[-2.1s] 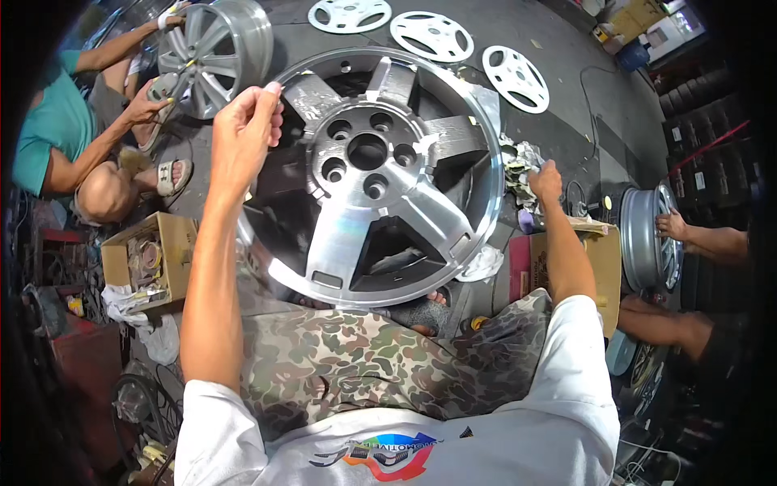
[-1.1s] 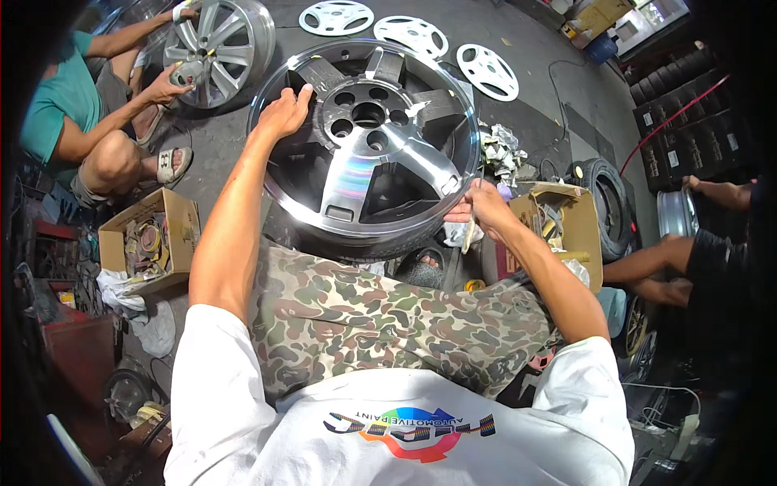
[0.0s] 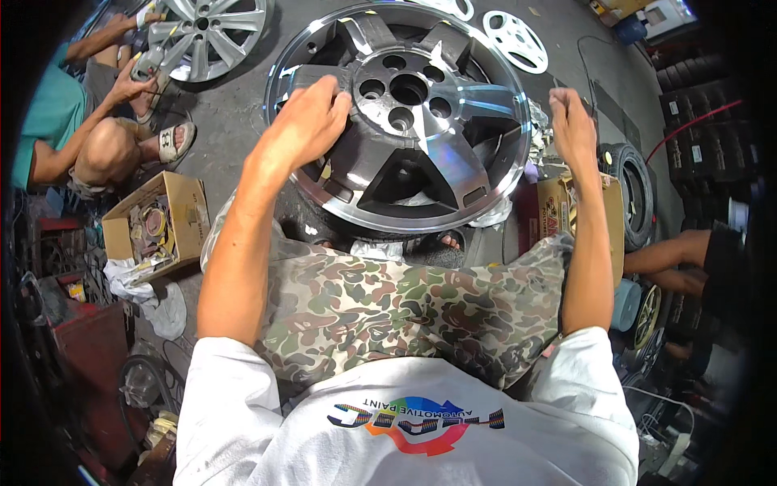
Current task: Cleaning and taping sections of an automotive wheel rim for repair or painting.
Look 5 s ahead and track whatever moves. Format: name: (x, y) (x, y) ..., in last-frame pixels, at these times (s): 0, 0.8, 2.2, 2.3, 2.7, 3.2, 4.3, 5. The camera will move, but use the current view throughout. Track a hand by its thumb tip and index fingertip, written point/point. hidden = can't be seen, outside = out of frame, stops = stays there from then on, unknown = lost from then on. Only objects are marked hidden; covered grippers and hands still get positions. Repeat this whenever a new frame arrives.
slim knife with pale handle: (557, 95) (457, 143) (479, 124) (504, 120) (515, 127) (523, 125) (484, 117) (476, 133)
dark painted masking tape strip: (358, 158) (358, 158) (358, 158) (358, 158) (358, 158) (407, 133) (392, 141) (293, 66)
left hand: (345, 96)/(331, 103) (394, 156)/(396, 157) (402, 127)/(410, 121) (406, 127)/(418, 121) (410, 130)/(413, 126) (359, 102)/(359, 97) (365, 130)/(359, 125) (235, 55)/(265, 53)
right hand: (559, 96)/(560, 91) (463, 152)/(461, 143) (459, 135)/(452, 122) (478, 123)/(475, 111) (492, 124)/(492, 115) (508, 120)/(508, 111) (479, 120)/(476, 108) (438, 140)/(437, 127)

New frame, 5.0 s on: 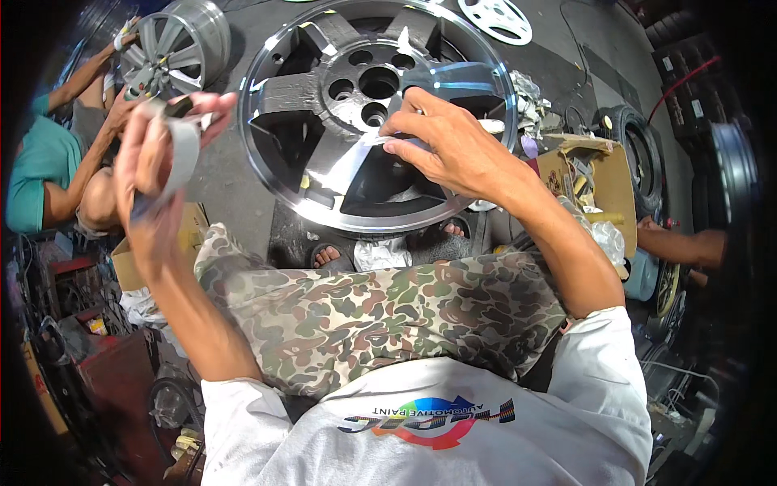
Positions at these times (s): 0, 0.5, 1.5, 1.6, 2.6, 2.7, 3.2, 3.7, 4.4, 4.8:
slim knife with pale handle: (437, 131) (363, 195) (352, 204) (352, 205) (349, 187) (348, 185) (344, 204) (341, 201) (364, 168) (361, 168)
dark painted masking tape strip: (180, 148) (248, 114) hidden hidden hidden hidden hidden hidden hidden (294, 159)
left hand: (153, 125)/(184, 109) (256, 113)/(253, 109) (309, 204)/(327, 189) (308, 205)/(325, 191) (310, 189)/(322, 183) (307, 185)/(315, 180) (306, 201)/(319, 189) (311, 201)/(322, 191) (324, 192)/(320, 181) (289, 160)/(278, 156)
right hand: (396, 146)/(394, 131) (378, 200)/(370, 186) (365, 212)/(355, 199) (366, 213)/(355, 200) (363, 197)/(354, 185) (363, 194)/(355, 181) (357, 214)/(349, 201) (354, 210)/(346, 199) (378, 177)/(373, 164) (376, 180)/(369, 166)

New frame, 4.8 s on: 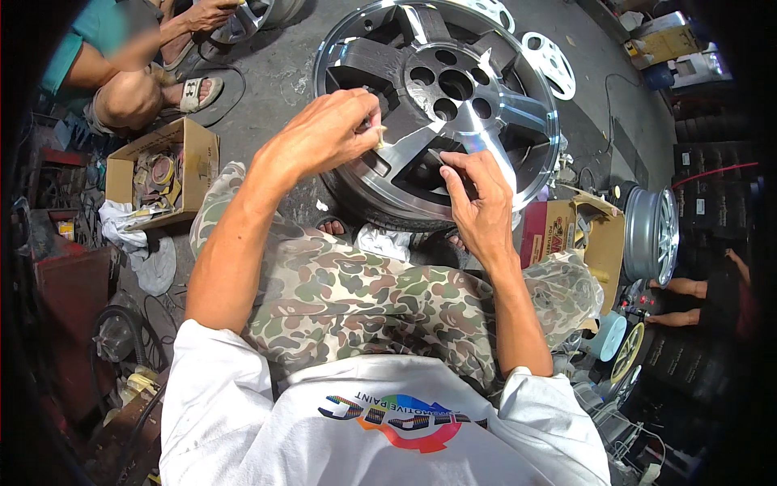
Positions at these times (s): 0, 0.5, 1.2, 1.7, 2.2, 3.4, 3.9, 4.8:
slim knife with pale handle: (441, 159) (396, 152) hidden hidden (392, 142) (407, 137) (427, 136) (550, 129)
dark painted masking tape strip: (374, 129) hidden hidden (386, 24) (321, 78) (303, 93) (303, 92) (426, 86)
left hand: (376, 126)/(365, 118) (330, 55)/(329, 56) (350, 82)/(355, 62) (363, 6)/outside (339, 5)/(333, 9) (334, 3)/(319, 17) outside/(316, 13) (432, 63)/(436, 49)
right hand: (451, 174)/(450, 160) (399, 166)/(399, 145) (540, 51)/(536, 50) (433, 107)/(462, 101) (390, 154)/(385, 132) (382, 146)/(384, 137) (366, 146)/(384, 135) (461, 91)/(509, 93)

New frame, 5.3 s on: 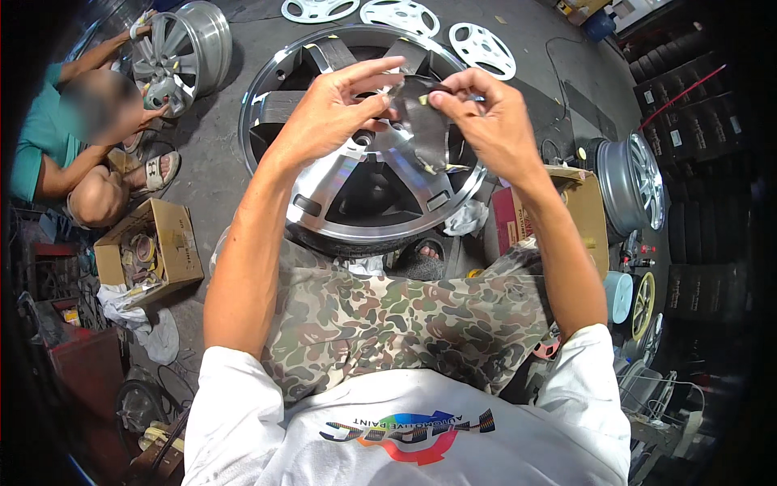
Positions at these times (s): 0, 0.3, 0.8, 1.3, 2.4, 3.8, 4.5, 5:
six-spoke alloy wheel rim: (368, 128) (368, 128) (368, 128) (368, 128) (382, 121) (387, 109) (384, 108) (391, 117)
slim knife with pale handle: (505, 109) (523, 103) hidden hidden (542, 118) hidden (555, 189) (496, 280)
dark painted masking tape strip: (424, 128) (464, 114) (492, 83) (501, 114) hidden hidden hidden hidden
left hand: (388, 100)/(400, 67) (401, 106)/(393, 106) (397, 102)/(399, 107) (337, 89)/(340, 80) (271, 60)/(268, 81) (353, 117)/(320, 146) (362, 129)/(346, 131) (446, 340)/(438, 330)
right hand: (436, 98)/(445, 94) (469, 95)/(475, 87) (506, 79)/(510, 71) (505, 119)/(507, 113) (525, 122)/(526, 132) (512, 97)/(497, 96) (551, 189)/(536, 183) (501, 284)/(505, 276)

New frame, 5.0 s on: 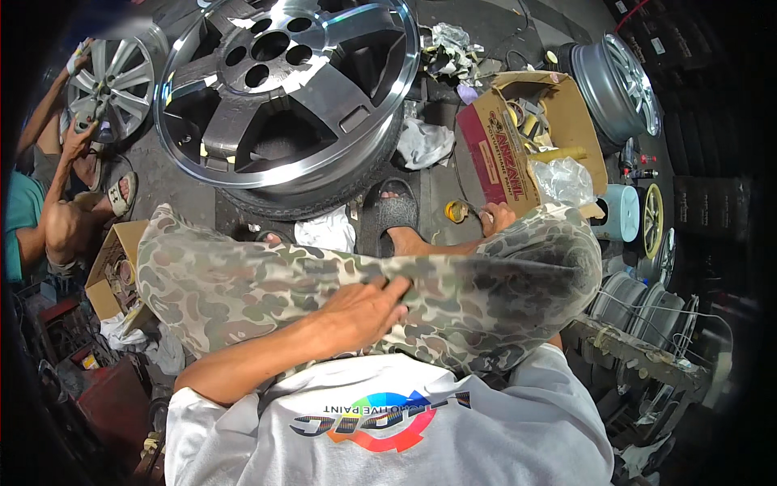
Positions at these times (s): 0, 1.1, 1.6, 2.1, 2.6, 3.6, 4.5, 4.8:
slim knife with pale handle: (477, 214) (487, 197) (412, 171) (394, 164) (390, 173) (377, 161) stops
right hand: (484, 218)/(488, 208) (492, 203)/(490, 202) (426, 176)/(419, 170) (410, 171)/(402, 166) (402, 177)/(394, 169) (384, 171)/(380, 161) stops

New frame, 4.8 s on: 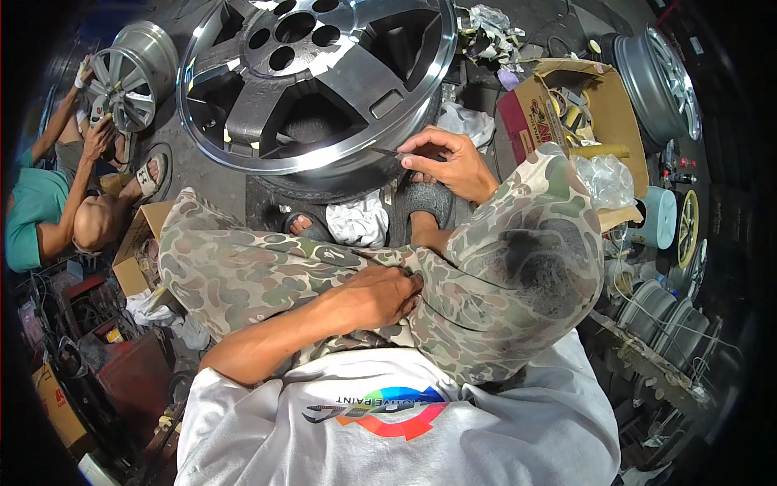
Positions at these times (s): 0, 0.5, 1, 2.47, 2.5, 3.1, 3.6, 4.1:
slim knife with pale handle: (398, 154) (442, 144) (467, 165) hidden hidden (499, 116) (443, 206) (509, 198)
crumpled grey-white rag: (467, 124) (467, 124) (467, 124) (462, 131) (464, 128) (386, 164) (363, 260) (401, 268)
left hand: (416, 299)/(407, 290) (417, 296)/(409, 288) (419, 305)/(414, 293) (411, 300)/(410, 288) (411, 300)/(410, 289) (423, 316)/(423, 296) (389, 239)/(388, 199) (407, 284)/(404, 269)
right hand: (407, 162)/(403, 152) (450, 154)/(448, 142) (463, 171)/(469, 161) (480, 133)/(484, 125) (488, 121)/(489, 116) (464, 123)/(468, 123) (422, 229)/(424, 225) (515, 195)/(522, 190)

